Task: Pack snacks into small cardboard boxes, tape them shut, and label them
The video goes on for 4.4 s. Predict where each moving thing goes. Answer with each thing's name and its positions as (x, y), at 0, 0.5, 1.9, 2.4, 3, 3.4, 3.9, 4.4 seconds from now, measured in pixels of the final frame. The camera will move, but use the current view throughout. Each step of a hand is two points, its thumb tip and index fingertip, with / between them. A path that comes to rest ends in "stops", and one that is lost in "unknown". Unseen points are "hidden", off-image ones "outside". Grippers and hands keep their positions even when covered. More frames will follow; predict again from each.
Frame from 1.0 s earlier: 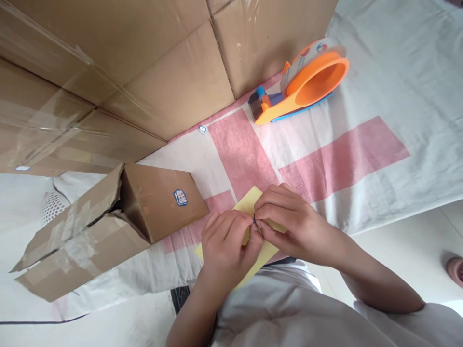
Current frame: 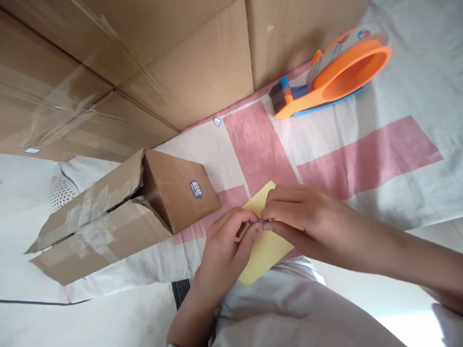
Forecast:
small taped cardboard box: (127, 212) (127, 212) (108, 231) (109, 250) outside hidden hidden outside
plain yellow backing sheet: (262, 241) (262, 241) (262, 241) (262, 241) (262, 241) (262, 241) (255, 227) (248, 222)
blue-bordered label sticker: (262, 223) (199, 189) (192, 187) (192, 237) (224, 294) hidden hidden hidden
left hand: (257, 223)/(257, 227) (119, 262)/(83, 214) (143, 228)/(96, 211) unknown
right hand: (268, 221)/(269, 232) (197, 183)/(205, 189) (192, 202)/(173, 174) (190, 237)/(169, 193) (213, 344)/(211, 204) unknown

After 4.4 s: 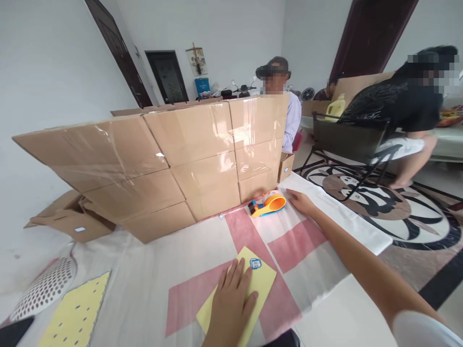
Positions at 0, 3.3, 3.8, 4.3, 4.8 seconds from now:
plain yellow backing sheet: (239, 297) (225, 252) stops
purple tissue pack: hidden (16, 224) (148, 271) (156, 279) hidden
left hand: (251, 289)/(253, 268) (32, 236)/(6, 242) (117, 296)/(128, 289) outside (101, 308)/(74, 287)

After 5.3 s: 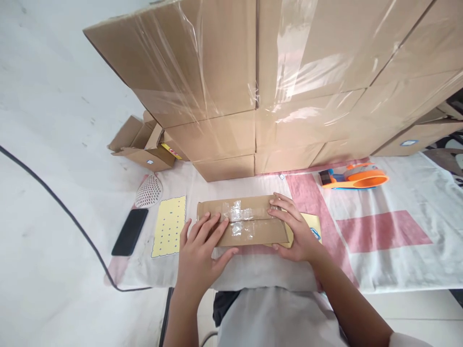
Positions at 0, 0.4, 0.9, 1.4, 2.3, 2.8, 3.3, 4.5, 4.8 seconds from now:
orange tape dispenser: (354, 176) (354, 176) (354, 176) (345, 199) (347, 206) (359, 191) (340, 188) stops
strip of clear tape: hidden hidden hidden hidden (325, 239) (321, 250) (331, 252) (246, 211) (248, 214)
left hand: (234, 244)/(230, 218) (242, 239)/(233, 216) (234, 249)/(233, 247) (326, 249)/(312, 217) (335, 242)/(330, 244) (321, 246)/(318, 259) (321, 251)/(320, 265) (250, 236)/(247, 219) (251, 234)/(249, 218)
right hand: (271, 243)/(267, 213) (270, 240)/(265, 211) (355, 187)/(350, 190) (349, 216)/(345, 216) (362, 195)/(352, 210) (377, 185)/(355, 193) (341, 238)/(337, 229) (250, 202)/(255, 210) (248, 203)/(255, 210)

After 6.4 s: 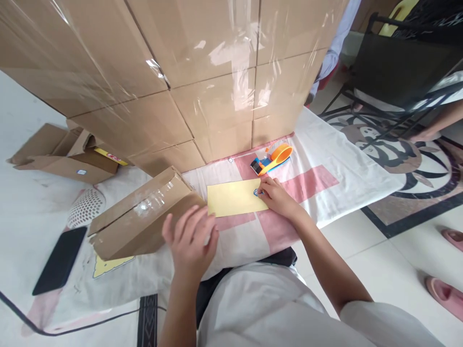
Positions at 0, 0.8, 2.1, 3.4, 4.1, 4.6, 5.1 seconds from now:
small cardboard box with tabbed flaps: (145, 217) (145, 217) (147, 208) (152, 210) (177, 178) (206, 190) (228, 158)
blue-bordered label sticker: (257, 193) (258, 192) (193, 185) hidden hidden hidden hidden
small white label sticker: hidden hidden hidden hidden (135, 211) (96, 281) hidden
left hand: (212, 223)/(213, 216) (257, 213)/(260, 200) (173, 233)/(157, 201) (171, 216)/(158, 200) (139, 266)/(145, 263) (136, 263)/(123, 252) (153, 246)/(162, 248)
right hand: (262, 193)/(259, 196) (262, 190)/(262, 195) (191, 183)/(192, 181) (193, 185)/(196, 190) (189, 174)/(186, 177) (221, 181)/(207, 168) (252, 162)/(239, 146)

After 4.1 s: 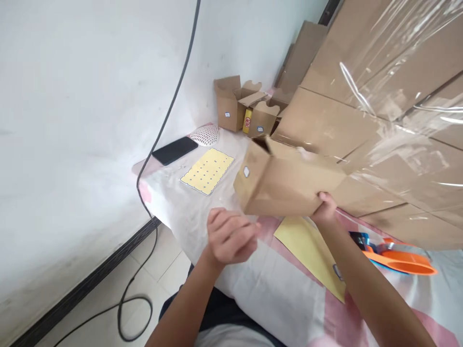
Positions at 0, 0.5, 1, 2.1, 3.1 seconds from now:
small cardboard box with tabbed flaps: (289, 180) (312, 216) (369, 216) outside hidden
small white label sticker: (246, 172) (261, 213) hidden (313, 227) (306, 222)
left hand: (253, 223)/(259, 227) (264, 222)/(263, 204) (271, 220)/(268, 227) (306, 224)/(298, 221) (279, 157)/(269, 156)
right hand: (313, 190)/(296, 186) (350, 229)/(333, 201) (404, 249)/(397, 219) outside (421, 329)/(420, 308)

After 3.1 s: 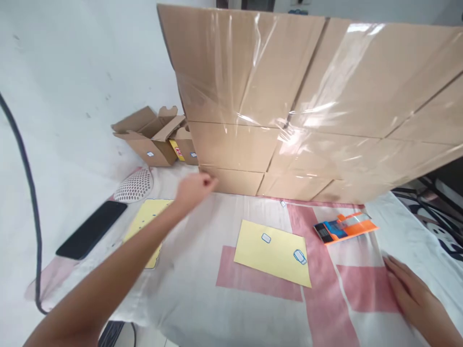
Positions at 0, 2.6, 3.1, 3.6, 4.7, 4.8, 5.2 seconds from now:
small brown cardboard box: (148, 138) hidden hidden hidden (234, 225) (234, 223) (220, 215)
green and white tube: hidden hidden (268, 216) (247, 222) hidden hidden hidden

